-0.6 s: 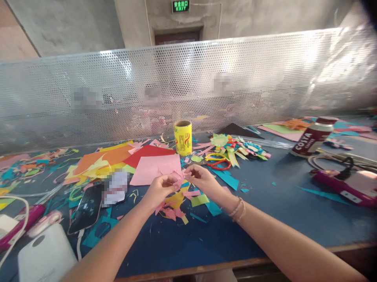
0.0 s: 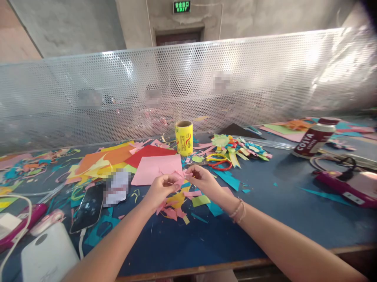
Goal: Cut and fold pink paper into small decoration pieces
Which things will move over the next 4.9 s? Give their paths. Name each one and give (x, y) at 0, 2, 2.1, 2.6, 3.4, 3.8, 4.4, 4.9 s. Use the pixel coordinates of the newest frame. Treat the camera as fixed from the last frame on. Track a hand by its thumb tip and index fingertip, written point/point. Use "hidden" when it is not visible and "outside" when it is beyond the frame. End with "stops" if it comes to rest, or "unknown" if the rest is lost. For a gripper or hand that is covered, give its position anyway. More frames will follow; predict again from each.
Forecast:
pink folded paper decoration: (179, 179) (178, 178) (179, 177) (179, 179) (180, 179) (177, 177) (170, 172) (175, 174)
yellow hot glue gun: hidden (271, 145) (261, 132) (212, 159) (212, 158) (240, 165) (244, 168) (244, 168)
left hand: (183, 186)/(179, 184) (178, 182)/(176, 179) (179, 182)/(176, 180) (180, 184)/(176, 182) (180, 186)/(177, 183) (175, 179)/(172, 178) (169, 175)/(167, 174) (173, 177)/(169, 177)
right hand: (186, 176)/(188, 176) (272, 147)/(280, 150) (259, 144)/(267, 140) (217, 167)/(220, 165) (214, 169)/(220, 163) (235, 169)/(241, 162) (178, 212)/(182, 211) (185, 183)/(189, 180)

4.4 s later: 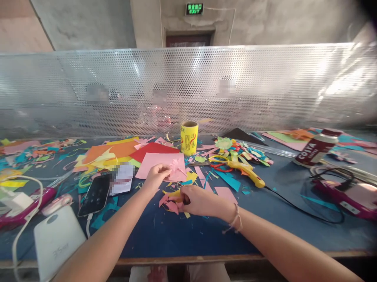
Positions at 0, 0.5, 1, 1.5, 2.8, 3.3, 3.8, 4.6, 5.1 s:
pink folded paper decoration: (174, 168) (179, 170) (183, 172) (185, 173) (188, 174) stops
left hand: (173, 170)/(171, 170) (177, 173)/(173, 173) (181, 178)/(178, 177) (183, 179)/(180, 179) (186, 183)/(182, 182) (187, 184)/(183, 182) (187, 184)/(184, 181) (186, 180)/(183, 182) (186, 179)/(181, 180)
right hand: (180, 206)/(184, 205) (189, 179)/(192, 177) (194, 167)/(197, 168) (192, 171)/(191, 168) (198, 176)/(196, 171) (199, 176)/(197, 172) (198, 176)/(198, 172) (197, 174)/(193, 169) (194, 173)/(194, 169)

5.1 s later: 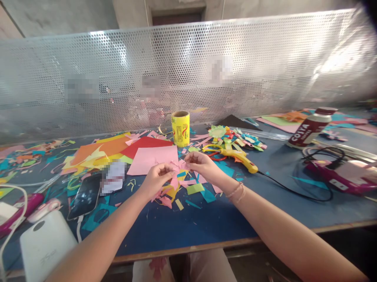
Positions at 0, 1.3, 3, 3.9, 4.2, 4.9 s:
pink folded paper decoration: (178, 169) (176, 168) (171, 165) (174, 167) stops
yellow hot glue gun: (240, 157) (240, 157) hidden (202, 144) (202, 144) (210, 139)
left hand: (177, 172)/(173, 174) (176, 170)/(172, 173) (169, 166)/(164, 166) (170, 168)/(166, 168) stops

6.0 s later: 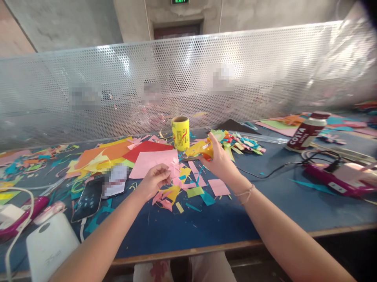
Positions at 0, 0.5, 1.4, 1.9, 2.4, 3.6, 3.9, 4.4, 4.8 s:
pink folded paper decoration: (174, 170) (173, 168) (173, 169) (172, 172) (172, 173) (171, 173) (172, 173) (170, 174) (168, 175)
yellow hot glue gun: (201, 148) (248, 159) (258, 166) stops
right hand: (201, 156)/(210, 133) (240, 154)/(247, 147) (176, 162)/(176, 161) (178, 162)/(180, 164) (178, 162)/(180, 164) (176, 161)/(177, 162) (178, 161)/(178, 163) (177, 163)/(177, 166) (173, 165)/(172, 167)

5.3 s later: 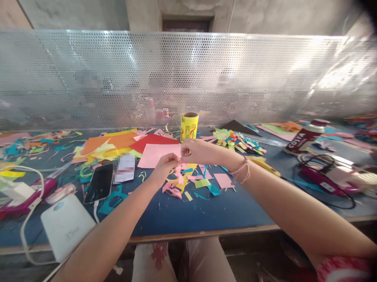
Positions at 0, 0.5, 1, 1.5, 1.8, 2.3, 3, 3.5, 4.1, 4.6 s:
small pink paper strip: hidden hidden hidden hidden hidden hidden hidden (182, 176) (187, 167) (191, 161)
left hand: (180, 164)/(177, 163) (179, 163)/(177, 162) (176, 161)/(173, 160) (174, 160)/(171, 159) (174, 160)/(171, 159) (175, 161)/(172, 159) (172, 157)/(169, 156) (171, 158)/(170, 157) (172, 158)/(170, 157) (176, 161)/(175, 161)
right hand: (182, 159)/(184, 159) (181, 158)/(183, 159) (199, 143)/(202, 150) (194, 170)/(199, 176) (191, 178)/(193, 182) (191, 196)/(189, 192) (178, 193)/(177, 192) (186, 180)/(183, 185) (192, 169)/(187, 170) (194, 162)/(190, 161)

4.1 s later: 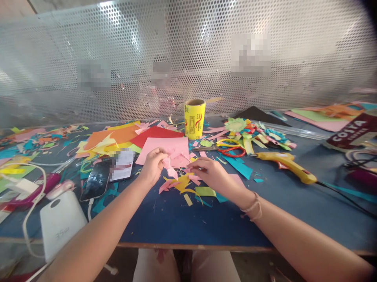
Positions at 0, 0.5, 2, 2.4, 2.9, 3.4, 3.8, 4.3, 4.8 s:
pink folded paper decoration: (172, 164) (176, 165) (183, 163) stops
small pink paper strip: (188, 166) (191, 160) (195, 159) stops
left hand: (169, 156)/(166, 155) (174, 160)/(172, 160) (178, 164)/(176, 165) (179, 165)/(178, 165) (181, 166)/(180, 166) stops
right hand: (193, 169)/(187, 169) (195, 162)/(191, 160) (197, 159)/(201, 158) stops

